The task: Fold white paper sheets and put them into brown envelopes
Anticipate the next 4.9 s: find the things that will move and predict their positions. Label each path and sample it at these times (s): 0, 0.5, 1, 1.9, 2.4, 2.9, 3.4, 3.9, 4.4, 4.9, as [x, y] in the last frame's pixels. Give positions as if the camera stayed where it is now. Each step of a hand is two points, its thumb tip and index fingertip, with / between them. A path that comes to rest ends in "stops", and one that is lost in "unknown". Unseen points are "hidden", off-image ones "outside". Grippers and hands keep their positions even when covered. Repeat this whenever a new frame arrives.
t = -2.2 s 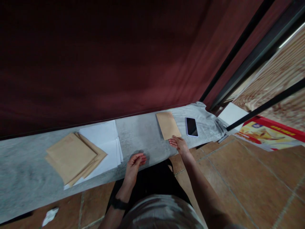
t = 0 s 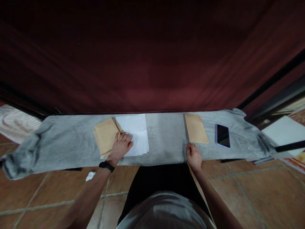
white paper sheet: [131, 134] [131, 134] [131, 134] [130, 134] [128, 133] [153, 132] [168, 141] [165, 138] stops
left hand: [132, 143]/[132, 138] [139, 153]/[136, 141] [147, 152]/[147, 142] [139, 156]/[138, 148] [135, 150]/[137, 147] [139, 147]/[140, 141] [149, 137]/[152, 133] [149, 139]/[150, 133] [164, 143]/[165, 134] [155, 139]/[152, 132]
right hand: [189, 148]/[187, 146] [161, 143]/[157, 143] [143, 133]/[146, 132] [144, 137]/[141, 136] [142, 135]/[140, 140] [166, 135]/[163, 136] [181, 143]/[180, 145] [179, 141]/[177, 138] [163, 139]/[162, 133] [170, 138]/[173, 130]

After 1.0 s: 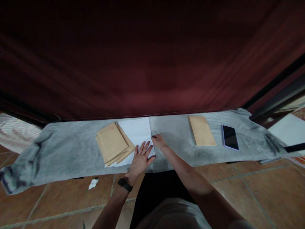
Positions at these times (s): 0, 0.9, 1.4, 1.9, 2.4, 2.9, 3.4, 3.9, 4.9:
white paper sheet: [135, 138] [134, 139] [132, 138] [158, 136] [174, 144] [171, 142] [170, 140] [170, 140] [169, 143]
left hand: [153, 157]/[153, 147] [145, 162]/[144, 153] [141, 156]/[143, 153] [145, 153]/[146, 147] [155, 141]/[157, 137] [154, 144]/[155, 138] [170, 147]/[171, 138] [161, 143]/[157, 136] [167, 130]/[166, 125]
right hand: [148, 137]/[150, 136] [149, 141]/[146, 141] [147, 140]/[145, 144] [172, 139]/[169, 140] [188, 146]/[187, 148] [186, 144]/[183, 141] [169, 143]/[168, 137] [176, 141]/[178, 133] [169, 129]/[167, 124]

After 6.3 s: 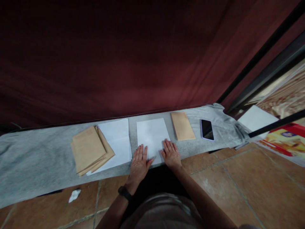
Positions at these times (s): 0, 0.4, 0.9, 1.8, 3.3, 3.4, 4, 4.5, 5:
white paper sheet: [153, 139] [153, 137] [154, 137] [154, 137] [156, 150] [156, 148] [155, 140] stops
left hand: [151, 159]/[146, 148] [152, 162]/[154, 151] [155, 162]/[157, 151] [145, 161]/[148, 154] [139, 164]/[144, 161] [141, 159]/[142, 158] [141, 145]/[140, 150] [142, 141]/[140, 144] [142, 141]/[141, 142]
right hand: [162, 151]/[163, 142] [167, 155]/[166, 145] [155, 156]/[153, 147] [170, 158]/[169, 147] [175, 156]/[170, 155] [174, 152]/[171, 153] [170, 142]/[171, 142] [170, 141]/[171, 136] [165, 141]/[165, 135]

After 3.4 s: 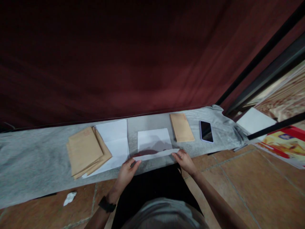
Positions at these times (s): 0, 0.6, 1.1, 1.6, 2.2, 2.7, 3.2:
white paper sheet: [155, 150] [154, 142] stops
left hand: [140, 162]/[141, 161] [140, 146]/[138, 152] [140, 142]/[139, 145] stops
right hand: [173, 154]/[170, 155] [170, 144]/[170, 144] [169, 143]/[170, 137] [165, 143]/[165, 136] [155, 147]/[158, 137] [155, 125]/[155, 121] [149, 139]/[149, 132]

